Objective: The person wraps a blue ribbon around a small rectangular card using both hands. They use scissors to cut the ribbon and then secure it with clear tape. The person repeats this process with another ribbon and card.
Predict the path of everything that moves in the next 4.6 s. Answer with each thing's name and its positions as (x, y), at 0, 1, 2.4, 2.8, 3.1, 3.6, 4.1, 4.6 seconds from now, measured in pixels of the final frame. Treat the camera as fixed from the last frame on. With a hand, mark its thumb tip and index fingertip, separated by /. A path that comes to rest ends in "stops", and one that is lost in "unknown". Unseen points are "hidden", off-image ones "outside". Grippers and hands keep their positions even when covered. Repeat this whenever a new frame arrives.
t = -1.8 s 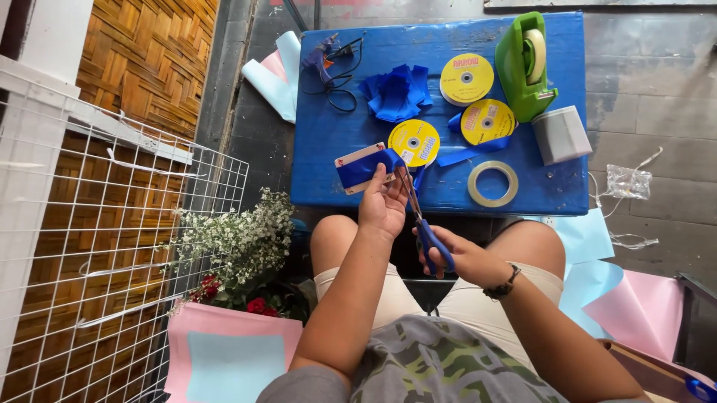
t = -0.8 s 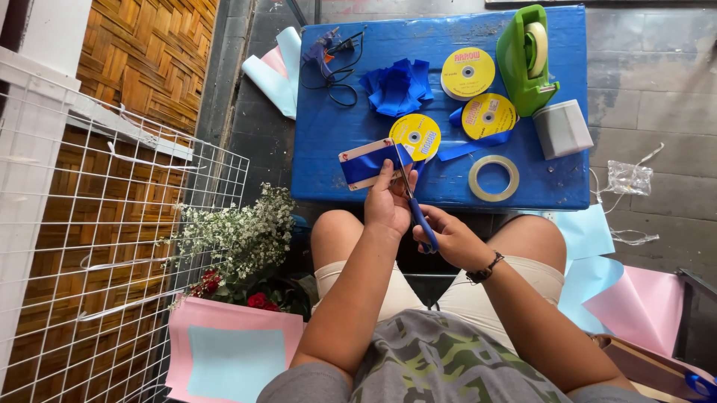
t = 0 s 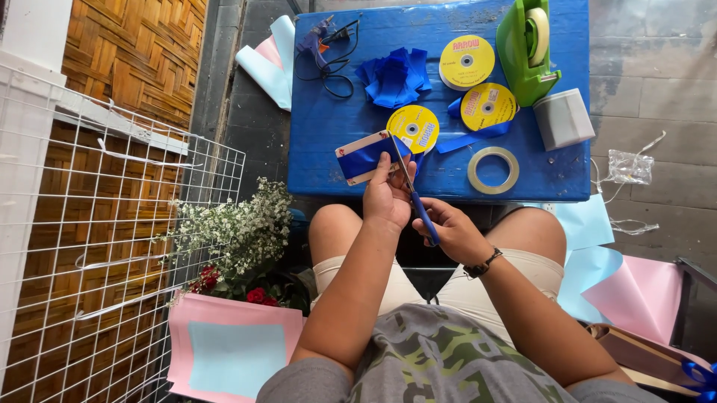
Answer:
blue-handled scissors: (413, 195) (441, 189) (460, 233) (461, 234) (461, 238) (466, 219) (468, 192) (439, 196)
small rectangular card: (365, 158) (415, 213) (425, 210) (424, 212) (420, 215) (420, 225) (421, 192) (422, 212)
bundle of blue ribbon pieces: (365, 159) (416, 214) (422, 212) (420, 214) (417, 216) (418, 225) (419, 192) (422, 212)
long blue satin ribbon: (418, 162) (393, 166) stops
left hand: (384, 150)/(394, 157) (419, 236)/(418, 235) (420, 206)/(423, 206) (417, 206)/(421, 208) (411, 209)/(416, 211) (411, 221)/(415, 218) (410, 190)/(411, 189) (431, 233)/(428, 178)
right hand: (412, 224)/(408, 204) (421, 220)/(432, 189) (498, 261)/(467, 254) (489, 266)/(476, 256) (478, 273)/(478, 263) (472, 254)/(471, 241) (433, 209)/(447, 188) (441, 218)/(435, 185)

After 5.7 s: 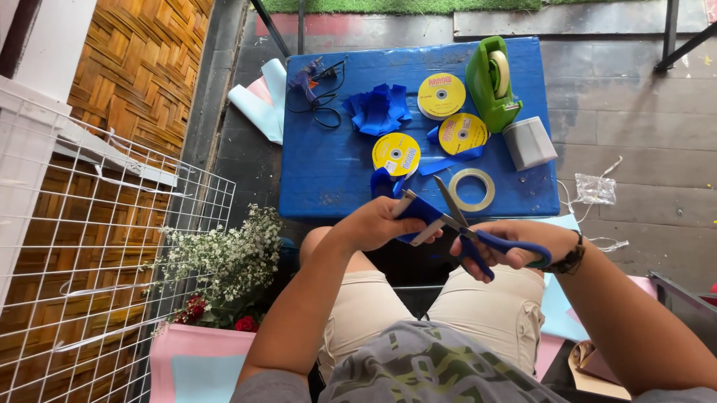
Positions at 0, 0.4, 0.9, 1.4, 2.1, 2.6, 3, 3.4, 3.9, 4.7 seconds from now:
blue-handled scissors: (468, 234) (462, 236) (514, 145) (468, 165) (476, 163) stops
small rectangular card: (418, 217) (417, 224) (412, 227) (389, 191) (404, 185) (402, 183) (424, 181) (446, 178) stops
bundle of blue ribbon pieces: (419, 216) (418, 222) (412, 226) (389, 191) (408, 184) (429, 178) (389, 186) (384, 188) (399, 186) (395, 195)
left hand: (424, 225)/(433, 225) (424, 231)/(431, 233) (414, 229)/(424, 233) (395, 184)/(391, 181) (404, 182)/(400, 179) (406, 180)/(401, 176) (395, 177)/(396, 175) (383, 180)/(385, 178) (389, 176)/(400, 175) (390, 175)/(397, 170)
right hand: (518, 261)/(466, 260) (494, 270)/(479, 265) (502, 195)/(489, 154) (489, 186)/(485, 177) (419, 189)/(415, 187) (427, 183)/(427, 181) (443, 180)/(444, 178) (458, 179)/(461, 176) (412, 192)/(407, 176) (398, 190)/(394, 191)

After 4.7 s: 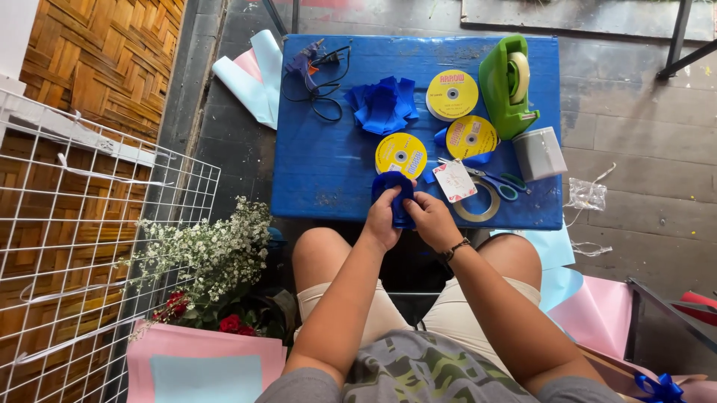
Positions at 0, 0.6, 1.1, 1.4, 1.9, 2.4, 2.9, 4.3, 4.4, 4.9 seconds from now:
bundle of blue ribbon pieces: (401, 204) (388, 99) (374, 81) (381, 99) (381, 99) (381, 99) (381, 99) hidden hidden hidden
long blue satin ribbon: (385, 185) (385, 185) (385, 185) (385, 185) (385, 185) (397, 224) (403, 258) (411, 253) (410, 261) (405, 260)
left hand: (399, 183)/(406, 178) (348, 335)/(408, 298) unknown
right hand: (405, 199)/(401, 199) (390, 104)/(392, 112) (378, 86)/(381, 89) (401, 104)/(420, 102) (391, 199)/(394, 185) (406, 245)/(407, 240) (442, 240)/(443, 232) (419, 287)/(417, 288) (422, 285)/(422, 283) (453, 270)/(454, 269)

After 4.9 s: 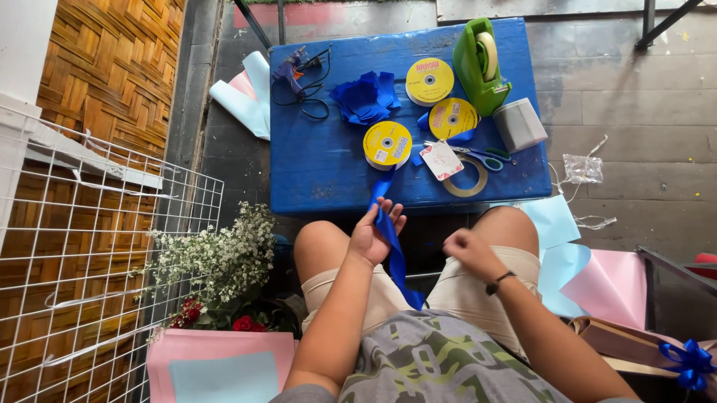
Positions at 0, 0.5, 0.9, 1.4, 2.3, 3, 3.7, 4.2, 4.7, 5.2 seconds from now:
small rectangular card: (441, 160) (441, 160) (441, 160) (441, 160) (441, 160) (439, 160) (407, 196) (400, 213) (409, 218) (414, 217)
long blue satin ribbon: (392, 241) (403, 234) (390, 242) (409, 244) (397, 238) (373, 231) (395, 219) (399, 215) (406, 222) (411, 221)
left hand: (377, 203)/(384, 198) (396, 213)/(399, 196) (372, 205)/(384, 204) (401, 235)/(394, 227) (406, 257)/(407, 236) (361, 240)/(366, 233) (399, 225)/(397, 221) (402, 223)/(368, 198) (402, 215)/(402, 210) (408, 215)/(406, 211)
right hand: (443, 249)/(445, 249) (411, 252)/(411, 244) (434, 275)/(432, 261) (472, 231)/(470, 221) (430, 251)/(424, 227) (441, 176)/(443, 173) (420, 218)/(427, 210) (402, 224)/(402, 220) (412, 215)/(414, 223) (419, 211)/(419, 217)

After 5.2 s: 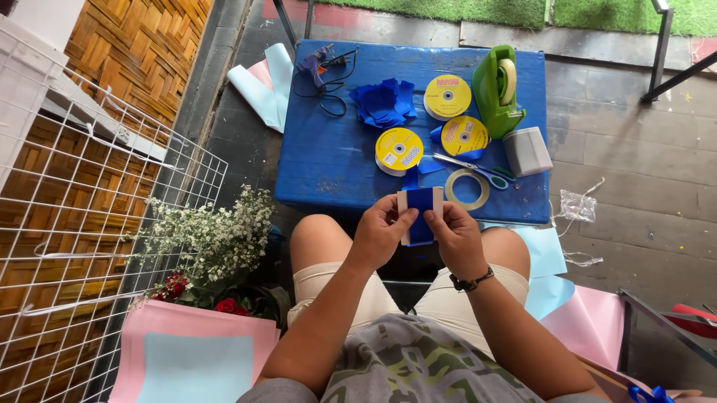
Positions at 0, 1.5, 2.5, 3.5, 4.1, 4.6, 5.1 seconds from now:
small rectangular card: (420, 215) (396, 258) (415, 207) (395, 211) (415, 222) (391, 218) (390, 144)
long blue satin ribbon: (420, 215) (403, 237) (437, 136) (397, 213) (416, 221) (428, 174) (408, 173)
left hand: (416, 211)/(414, 207) (393, 247)/(391, 239) (406, 212)/(406, 204) (390, 207)/(388, 202) (411, 210)/(407, 201) (389, 212)/(386, 194) (384, 148)/(384, 142)
right hand: (426, 210)/(425, 216) (417, 175)/(408, 182) (460, 76)/(456, 33) (411, 223)/(395, 214) (424, 188)/(413, 180) (474, 162)/(444, 134) (422, 233)/(420, 210)

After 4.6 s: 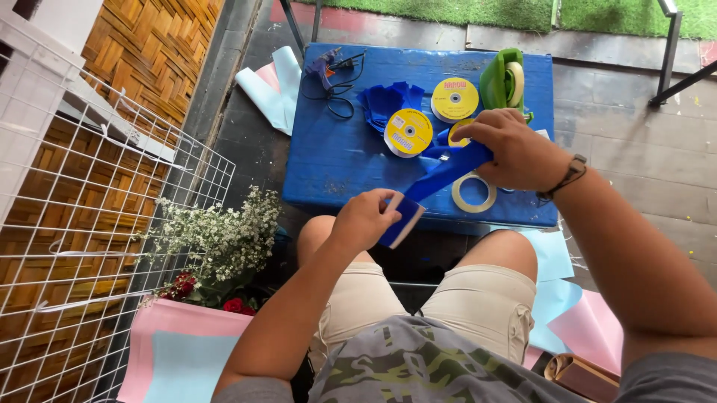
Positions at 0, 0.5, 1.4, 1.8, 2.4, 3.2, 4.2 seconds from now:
small rectangular card: (401, 221) (402, 146) (396, 168) (397, 158) (404, 214) (413, 184) (426, 171)
long blue satin ribbon: (438, 177) (419, 176) (422, 167) (426, 161) (436, 193) (439, 175) (429, 173)
left hand: (399, 215)/(396, 196) (395, 151)/(396, 145) (402, 171)/(400, 182) (399, 160)/(398, 165) (395, 213)/(393, 204) (410, 182)/(401, 171) (411, 163)/(401, 154)
right hand: (484, 165)/(455, 137) (432, 235)/(430, 212) (458, 191)/(463, 194) (435, 210)/(437, 170) (486, 190)/(478, 188) (456, 206)/(460, 197) (436, 174)/(442, 161)

